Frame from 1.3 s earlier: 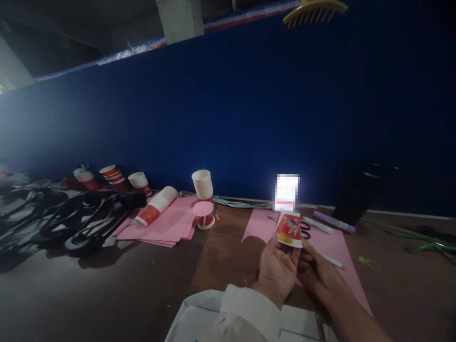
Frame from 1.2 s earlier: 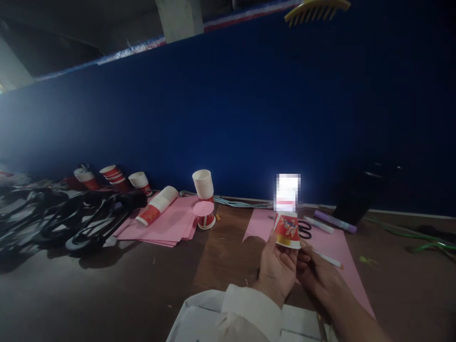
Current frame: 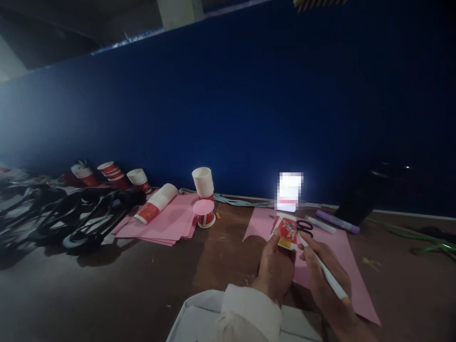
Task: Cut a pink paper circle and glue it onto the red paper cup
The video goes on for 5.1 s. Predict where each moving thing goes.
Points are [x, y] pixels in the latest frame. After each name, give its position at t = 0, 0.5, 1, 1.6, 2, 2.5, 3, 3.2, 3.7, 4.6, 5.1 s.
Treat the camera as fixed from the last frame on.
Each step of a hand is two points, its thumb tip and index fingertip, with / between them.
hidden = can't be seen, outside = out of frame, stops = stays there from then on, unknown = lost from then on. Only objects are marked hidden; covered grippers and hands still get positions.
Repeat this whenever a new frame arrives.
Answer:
white marker with orange end: [325, 272] [326, 269] [325, 267] [320, 263] [325, 260] [323, 258] [323, 259] [323, 259] [322, 258] [319, 258] [318, 259]
left hand: [278, 229]/[285, 226] [270, 227]/[277, 228] [271, 227]/[279, 229] [279, 231]/[289, 231] [282, 234]/[289, 233] [284, 234]/[292, 233] [285, 233]/[292, 233] [285, 234]/[291, 235] [285, 235]/[292, 235] stops
right hand: [306, 249]/[299, 233] [306, 246]/[306, 236] [304, 246]/[308, 241] [299, 244]/[302, 240] [303, 240]/[305, 237] [302, 241]/[304, 238] [303, 240]/[305, 237] [303, 240]/[304, 237] [302, 241]/[304, 238] [299, 243]/[302, 240] [297, 244]/[300, 240]

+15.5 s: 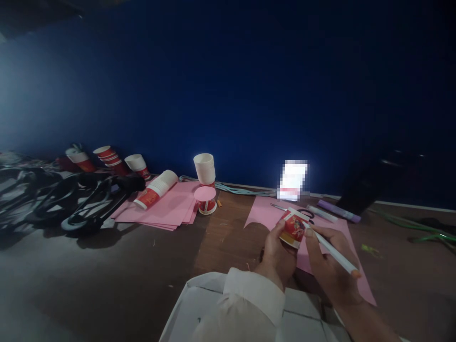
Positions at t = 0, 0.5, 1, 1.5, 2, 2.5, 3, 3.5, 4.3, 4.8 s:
white marker with orange end: [333, 251] [331, 250] [330, 248] [326, 248] stops

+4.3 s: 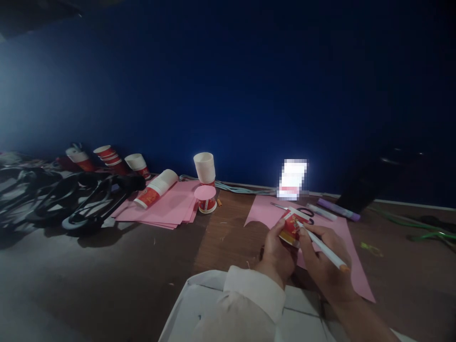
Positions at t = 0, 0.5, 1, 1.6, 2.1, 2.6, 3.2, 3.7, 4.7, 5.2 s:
white marker with orange end: [323, 247] [324, 248] [324, 248] [326, 250] [332, 234] [336, 238] [334, 238] [348, 254] [339, 249] [338, 249]
left hand: [284, 220]/[293, 221] [283, 220]/[291, 220] [282, 219]/[290, 219] [281, 218]/[289, 218] [280, 216]/[291, 216] [288, 218]/[303, 219] [310, 230]/[308, 226] [301, 223]/[299, 220] stops
right hand: [302, 231]/[304, 227] [302, 231]/[304, 227] [302, 231]/[305, 227] [303, 233]/[305, 228] [320, 219]/[319, 212] [317, 220]/[304, 218] [313, 220]/[306, 219] [327, 231]/[317, 218] [315, 231]/[315, 226] [316, 230]/[315, 226]

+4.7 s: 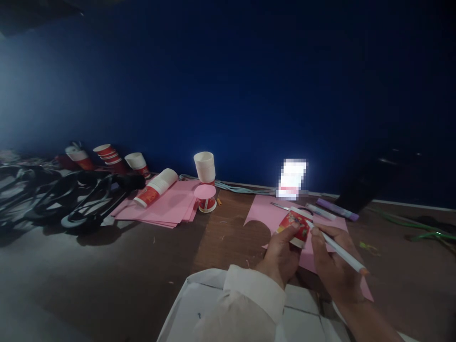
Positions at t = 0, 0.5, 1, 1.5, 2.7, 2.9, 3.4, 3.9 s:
white marker with orange end: [338, 248] [337, 247] [337, 248] [335, 246] [330, 249] stops
right hand: [315, 230]/[314, 225] [316, 229]/[314, 225] [315, 229]/[314, 225] [314, 229]/[313, 225] [308, 232]/[307, 229] [308, 232]/[307, 229] stops

